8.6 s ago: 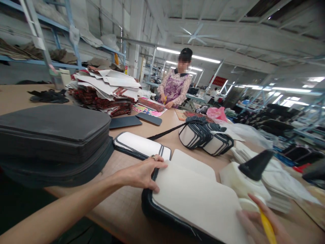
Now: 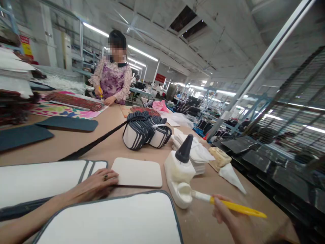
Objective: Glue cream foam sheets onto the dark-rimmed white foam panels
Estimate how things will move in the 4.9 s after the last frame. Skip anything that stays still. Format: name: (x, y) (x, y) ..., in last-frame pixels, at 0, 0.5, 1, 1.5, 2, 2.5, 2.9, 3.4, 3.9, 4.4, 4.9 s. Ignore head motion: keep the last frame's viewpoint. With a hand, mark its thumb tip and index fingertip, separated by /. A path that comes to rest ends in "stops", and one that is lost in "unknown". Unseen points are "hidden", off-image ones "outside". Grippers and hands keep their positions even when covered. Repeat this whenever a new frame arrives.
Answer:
yellow-handled glue brush: (227, 205) (212, 201) (207, 186) (133, 154) (141, 164) (155, 155) (110, 206) outside (168, 171) (153, 175) (157, 164)
cream foam sheet: (137, 172) (137, 172) (137, 172) (137, 172) (137, 172) (137, 172) (137, 172) (137, 172) (137, 172) (135, 176) (134, 162)
left hand: (108, 189)/(118, 184) (107, 190)/(118, 184) (107, 192)/(112, 190) (106, 193)/(109, 190) (106, 185)/(106, 188) (102, 179)/(106, 184) unknown
right hand: (219, 195)/(216, 198) (202, 195)/(202, 202) (189, 183)/(185, 180) (133, 158)/(133, 160) (139, 169)/(139, 172) (149, 158)/(152, 162) (82, 222)/(88, 227) outside (157, 168)/(149, 163) (151, 189)/(148, 178) (152, 170)/(151, 164)

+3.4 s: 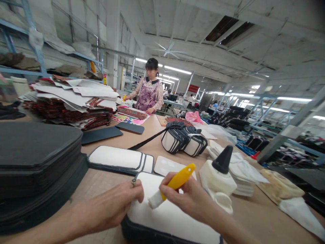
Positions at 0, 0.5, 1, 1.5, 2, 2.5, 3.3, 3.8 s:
yellow-handled glue brush: (174, 184) (206, 164) (190, 174) (194, 164) (205, 150) (260, 177) (229, 209) (227, 207)
cream foam sheet: (170, 167) (170, 167) (174, 169) (174, 158) (177, 150) (190, 167) (177, 208) (171, 202)
left hand: (127, 203)/(141, 209) (152, 163)/(157, 162) (157, 170)/(156, 169) (160, 145)/(162, 147) (159, 116)/(168, 114) (155, 137)/(162, 131) (137, 211)/(149, 183) (138, 197)/(149, 178)
right hand: (168, 188)/(167, 196) (198, 159)/(190, 157) (188, 184)/(185, 174) (190, 169)/(188, 163) (192, 150)/(195, 143) (236, 174)/(234, 156) (212, 198)/(218, 185) (211, 197)/(213, 183)

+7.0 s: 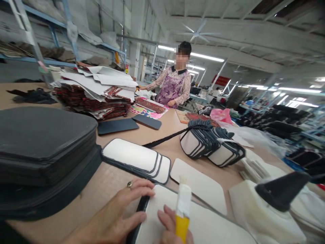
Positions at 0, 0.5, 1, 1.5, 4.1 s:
yellow-handled glue brush: hidden (226, 238) hidden hidden outside
cream foam sheet: (198, 224) (180, 213) (180, 213) (180, 213) hidden
dark-rimmed white foam panel: (130, 155) (130, 155) (129, 156) (127, 145) (189, 225)

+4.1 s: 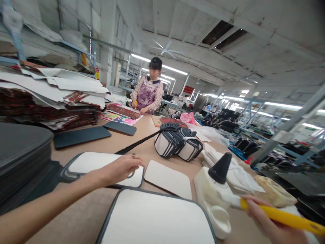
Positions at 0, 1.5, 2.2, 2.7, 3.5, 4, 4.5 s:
yellow-handled glue brush: (267, 212) (179, 160) (207, 171) (172, 193) (207, 190) (224, 189) (191, 170)
cream foam sheet: (168, 180) (168, 180) (168, 180) (168, 180) (168, 180) (170, 182) (173, 162)
left hand: (136, 171)/(145, 175) (147, 182)/(149, 176) (145, 173)/(152, 171) outside (127, 194)/(136, 202) (147, 179)/(148, 176) (160, 151)/(159, 153)
right hand: (233, 190)/(230, 189) (175, 163)/(176, 166) (190, 169)/(190, 172) (162, 199)/(163, 205) unknown

